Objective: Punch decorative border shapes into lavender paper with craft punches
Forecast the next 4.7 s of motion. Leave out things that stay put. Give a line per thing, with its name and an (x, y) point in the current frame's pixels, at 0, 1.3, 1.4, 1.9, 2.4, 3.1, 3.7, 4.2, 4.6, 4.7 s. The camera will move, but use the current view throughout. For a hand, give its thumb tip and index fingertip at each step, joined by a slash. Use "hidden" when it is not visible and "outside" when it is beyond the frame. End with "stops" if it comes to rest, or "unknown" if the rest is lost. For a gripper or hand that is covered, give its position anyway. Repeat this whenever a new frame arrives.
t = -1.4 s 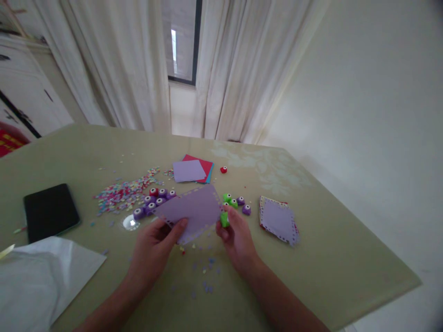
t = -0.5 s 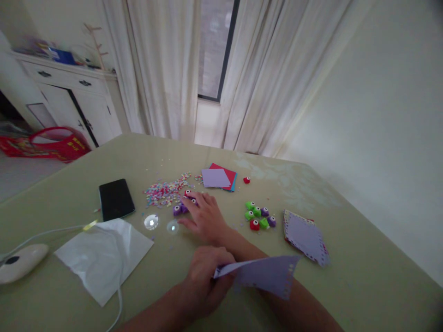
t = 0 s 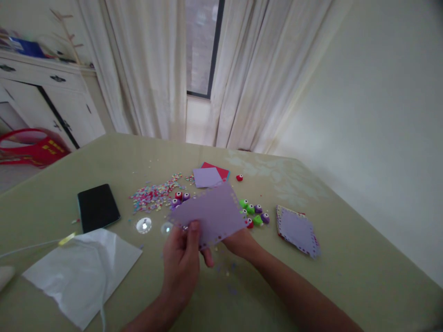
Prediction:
lavender paper sheet with punched border: (210, 215) (210, 212) (209, 213) (213, 221) (215, 220) (211, 216) (223, 218) (206, 210) (213, 216) (215, 217)
purple craft punch: hidden (236, 231) (236, 232) (238, 229) (238, 231) (252, 220) (243, 228) (239, 234) stops
left hand: (200, 222)/(199, 230) (220, 230)/(212, 238) (221, 230)/(213, 239) (223, 237)/(217, 244) (225, 239)/(220, 250) (219, 235)/(214, 249) (223, 234)/(216, 241) (215, 226)/(209, 240) (219, 234)/(212, 248) (220, 235)/(213, 248)

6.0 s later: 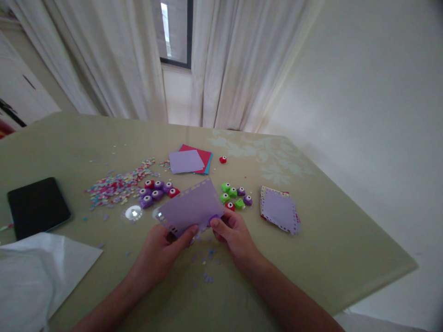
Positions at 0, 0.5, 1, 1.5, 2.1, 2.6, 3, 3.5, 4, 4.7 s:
lavender paper sheet with punched border: (192, 208) (189, 207) (200, 201) (185, 202) (194, 207) (195, 212) (196, 211) (194, 207) (200, 213) (200, 198)
purple craft punch: (215, 219) (233, 204) (226, 211) (204, 235) (209, 230) (214, 221) (214, 220) (238, 205) (228, 213) (226, 217)
left hand: (197, 227)/(191, 239) (195, 226)/(187, 238) (202, 232)/(200, 231) (181, 212)/(178, 224) (187, 218)/(183, 227) (190, 221)/(190, 227) (191, 221)/(191, 229) (190, 217)/(180, 232) (194, 220)/(192, 224) (192, 218)/(188, 212)
right hand: (210, 218)/(210, 222) (232, 204)/(225, 203) (221, 213)/(216, 206) (194, 248)/(193, 235) (198, 240)/(204, 235) (210, 222)/(214, 229) (209, 220)/(212, 226) (240, 202)/(230, 202) (225, 217)/(219, 211) (219, 223)/(217, 212)

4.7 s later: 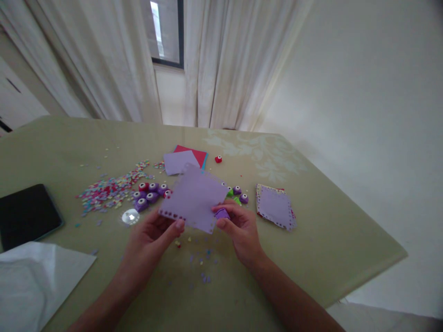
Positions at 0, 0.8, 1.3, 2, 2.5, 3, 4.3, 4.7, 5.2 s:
lavender paper sheet with punched border: (195, 198) (191, 201) (192, 203) (192, 209) (185, 197) (222, 232) (177, 199) (156, 199) (164, 201)
purple craft punch: (221, 216) (207, 229) (209, 224) (212, 220) (227, 201) (179, 216) (220, 184) stops
purple craft punch: (141, 204) (141, 204) (141, 204) (141, 204) (141, 204) (141, 204) hidden (206, 210) (202, 212)
left hand: (187, 219)/(183, 213) (185, 222)/(184, 229) (186, 223)/(184, 230) (191, 226)/(187, 239) (186, 219)/(182, 232) (200, 244)/(204, 256) (167, 216)/(171, 236) (178, 213)/(175, 228) (183, 217)/(179, 233)
right hand: (214, 222)/(212, 212) (196, 239)/(200, 231) (203, 229)/(205, 230) (205, 223)/(211, 226) (219, 204)/(220, 197) (187, 221)/(182, 211) (189, 201)/(189, 193) (201, 211)/(200, 208) (199, 214)/(198, 215)

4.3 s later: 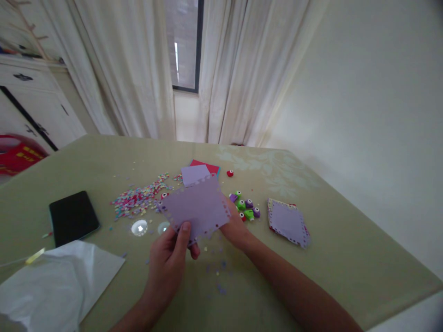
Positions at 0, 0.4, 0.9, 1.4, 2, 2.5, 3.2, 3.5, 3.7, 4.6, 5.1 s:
lavender paper sheet with punched border: (197, 208) (179, 209) (185, 211) (192, 211) (193, 212) (196, 212) (195, 212) (208, 223) (208, 219) (195, 216) (197, 218)
purple craft punch: hidden (222, 221) (219, 222) (221, 218) (221, 220) (222, 219) (223, 220) (235, 211) (230, 212) (219, 228) (222, 223)
left hand: (190, 224)/(192, 243) (197, 222)/(193, 237) (202, 226)/(197, 242) (205, 233)/(202, 249) (206, 232)/(204, 246) (205, 232)/(204, 243) (205, 231)/(204, 240) (206, 240)/(201, 250) (208, 238)/(202, 244) (201, 225)/(199, 229) (201, 230)/(201, 236)
right hand: (206, 212)/(206, 204) (219, 221)/(216, 219) (217, 224)/(214, 226) (222, 217)/(220, 219) (223, 218)/(220, 222) (220, 217)/(222, 224) (225, 215)/(222, 222) (236, 209)/(228, 212) (228, 211)/(223, 211) (216, 228)/(213, 233) (218, 220)/(216, 228)

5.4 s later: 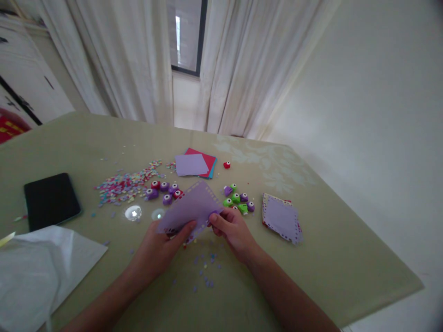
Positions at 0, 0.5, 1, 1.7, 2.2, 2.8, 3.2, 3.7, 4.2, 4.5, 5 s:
lavender paper sheet with punched border: (190, 209) (191, 210) (199, 219) (180, 199) (188, 206) (190, 209) (190, 209) (188, 208) (201, 206) (180, 201) (184, 208)
purple craft punch: (213, 218) (214, 218) (219, 214) (214, 219) (217, 221) (216, 218) (217, 215) (221, 210) (227, 209) (215, 218) (214, 219)
right hand: (209, 215)/(209, 224) (211, 214)/(212, 226) (218, 213)/(211, 215) (205, 222)/(203, 225) (210, 226)/(208, 228) (213, 215)/(212, 226) (213, 212)/(212, 224) (224, 201)/(217, 214) (223, 204)/(214, 206) (210, 218)/(202, 216) (210, 218)/(210, 227)

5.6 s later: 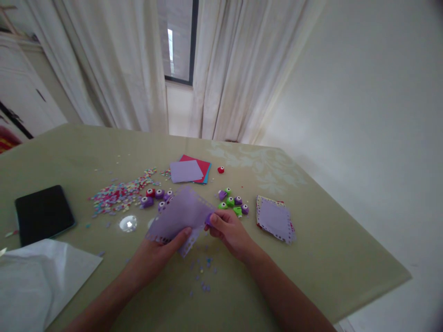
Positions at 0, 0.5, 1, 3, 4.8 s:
lavender paper sheet with punched border: (181, 217) (181, 218) (182, 218) (204, 266) (185, 224)
purple craft punch: (210, 219) (210, 218) (210, 220) (234, 199) hidden
left hand: (190, 226)/(192, 223) (190, 226)/(192, 226) (190, 226)/(192, 226) (205, 267)/(208, 267) (190, 233)/(196, 234)
right hand: (209, 214)/(207, 228) (208, 216)/(208, 229) (207, 215)/(207, 230) (240, 189)/(231, 194) (214, 219)/(205, 208)

